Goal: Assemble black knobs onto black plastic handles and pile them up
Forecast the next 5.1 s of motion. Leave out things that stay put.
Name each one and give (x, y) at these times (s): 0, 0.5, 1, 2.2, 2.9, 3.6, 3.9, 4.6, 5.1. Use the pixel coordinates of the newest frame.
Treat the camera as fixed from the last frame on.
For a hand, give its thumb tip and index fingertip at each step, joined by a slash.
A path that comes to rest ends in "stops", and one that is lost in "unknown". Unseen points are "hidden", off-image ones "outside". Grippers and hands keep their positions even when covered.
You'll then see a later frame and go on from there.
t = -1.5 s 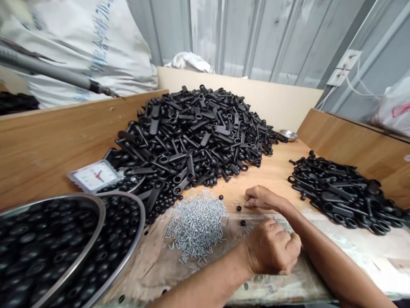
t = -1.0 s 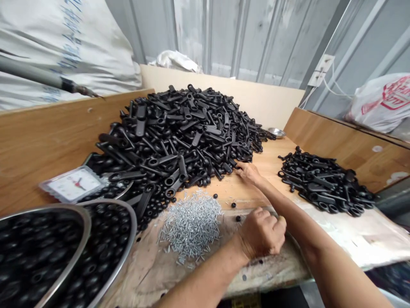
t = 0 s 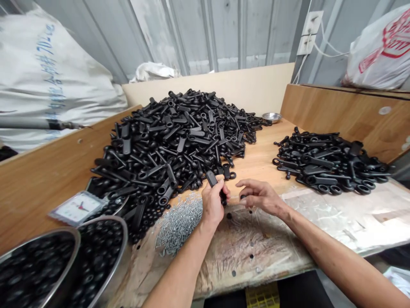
black plastic handle: (216, 187) (232, 192) (229, 191) (231, 189) (234, 189) (269, 175) hidden hidden hidden
black plastic handle: hidden hidden hidden hidden hidden hidden hidden (224, 171) (233, 175)
small black knob: (243, 197) (250, 184) (249, 185) (242, 186) (242, 188) hidden hidden hidden hidden
left hand: (225, 181)/(225, 185) (237, 185)/(237, 189) (240, 190)/(238, 192) (235, 192)/(237, 184) (233, 194)/(233, 182) (254, 203)/(241, 179) (255, 206)/(249, 183) (270, 231)/(263, 231) (262, 217)/(258, 223)
right hand: (242, 203)/(236, 189) (254, 182)/(246, 182) (251, 187)/(246, 184) (243, 187)/(239, 187) (242, 188)/(242, 194) (277, 172)/(274, 175) unknown

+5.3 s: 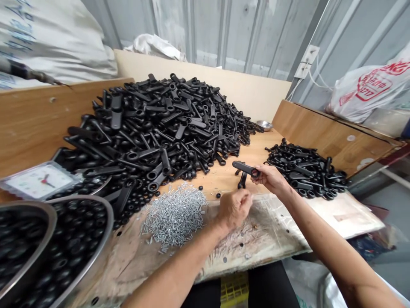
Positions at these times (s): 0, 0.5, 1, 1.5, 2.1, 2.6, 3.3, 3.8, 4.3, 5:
black plastic handle: (245, 169) (195, 167) (213, 173) (225, 178) (228, 179) (226, 179) (230, 180) (237, 184) hidden hidden
black plastic handle: hidden hidden (253, 186) (253, 186) (253, 186) (253, 186) (253, 186) (253, 186) (253, 186) (246, 191)
small black knob: (218, 195) (218, 195) (227, 186) (237, 174) (237, 177) (236, 176) (238, 178) hidden hidden hidden
left hand: (251, 196)/(250, 204) (207, 164)/(207, 162) (222, 175)/(221, 173) (228, 182)/(231, 181) (224, 183)/(224, 177) (226, 184)/(228, 181) (226, 184)/(225, 178) (235, 188)/(230, 176) (230, 176)/(213, 158) (249, 199)/(247, 186)
right hand: (256, 166)/(255, 173) (224, 185)/(220, 184) (222, 192)/(222, 194) (239, 174)/(233, 174) (239, 177)/(236, 180) (237, 175)/(234, 180) (239, 175)/(238, 180) (247, 181)/(245, 186) (314, 149)/(315, 145) (253, 189)/(248, 189)

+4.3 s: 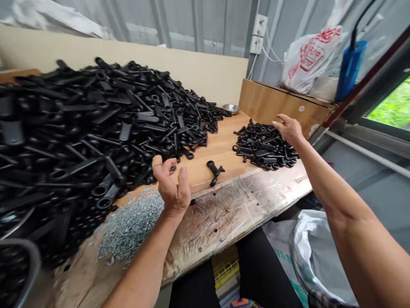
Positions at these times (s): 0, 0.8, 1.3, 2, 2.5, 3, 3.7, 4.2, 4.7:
black plastic handle: (217, 176) (210, 180) (126, 168) (176, 170) (191, 173) (192, 173) (199, 174) hidden hidden
small black knob: (166, 189) (166, 189) (178, 179) (198, 162) (201, 168) (201, 169) (207, 172) hidden hidden
left hand: (185, 171)/(160, 156) (213, 187)/(210, 175) (138, 164)/(141, 162) (184, 174)/(185, 171) (194, 178)/(195, 169) (193, 177)/(194, 169) (198, 183)/(197, 173) (210, 181)/(194, 163) (226, 199)/(227, 196)
right hand: (268, 125)/(269, 120) (216, 177)/(213, 177) (173, 188)/(170, 189) (198, 163)/(197, 162) (203, 166)/(199, 168) (202, 169)/(198, 169) (204, 169)/(206, 175) (259, 128)/(256, 129) (242, 140)/(240, 136)

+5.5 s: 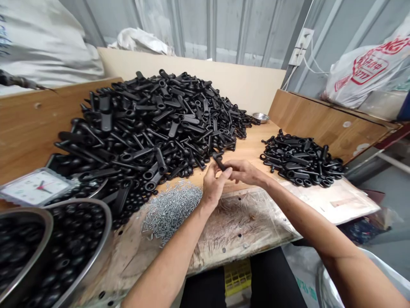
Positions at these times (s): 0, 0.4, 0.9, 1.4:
black plastic handle: (220, 164) (205, 167) (217, 170) (221, 170)
small black knob: (229, 176) (227, 175) (230, 166) (231, 168)
left hand: (227, 169)/(223, 165) (214, 169)/(214, 166) (220, 174)/(221, 169) (219, 176)/(221, 170)
right hand: (227, 176)/(220, 171) (229, 178)/(226, 174) (233, 166)/(229, 168) (232, 165)/(230, 170)

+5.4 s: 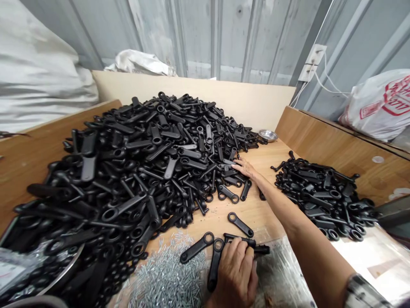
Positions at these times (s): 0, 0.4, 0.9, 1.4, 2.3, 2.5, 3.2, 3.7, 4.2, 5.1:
black plastic handle: hidden hidden hidden hidden (240, 202) (251, 217) hidden hidden hidden (237, 243)
bunch of black plastic handles: (232, 178) (230, 198) (226, 216) (226, 216) (232, 219) (217, 215) stops
left hand: (250, 265)/(254, 251) (252, 265)/(257, 252) (257, 270)/(261, 257) (256, 272)/(259, 258) (251, 262)/(253, 252) (240, 255)/(242, 237) (246, 253)/(242, 239) (254, 259)/(249, 246) unknown
right hand: (232, 167)/(234, 161) (237, 197)/(236, 195) (241, 192)/(238, 190) (238, 165)/(236, 165) (247, 212)/(241, 212) (259, 217)/(249, 199) (190, 275)/(187, 262) (138, 267)/(151, 255) (181, 277)/(177, 264) (257, 248)/(249, 243)

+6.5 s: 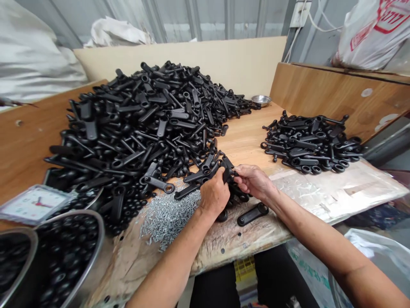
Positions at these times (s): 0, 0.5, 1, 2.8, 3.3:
black plastic handle: (227, 175) (289, 122) hidden hidden hidden
left hand: (223, 179)/(222, 169) (231, 179)/(221, 159) (235, 187)/(238, 178) unknown
right hand: (236, 169)/(237, 174) (297, 117)/(295, 120) (294, 122)/(293, 119) outside outside

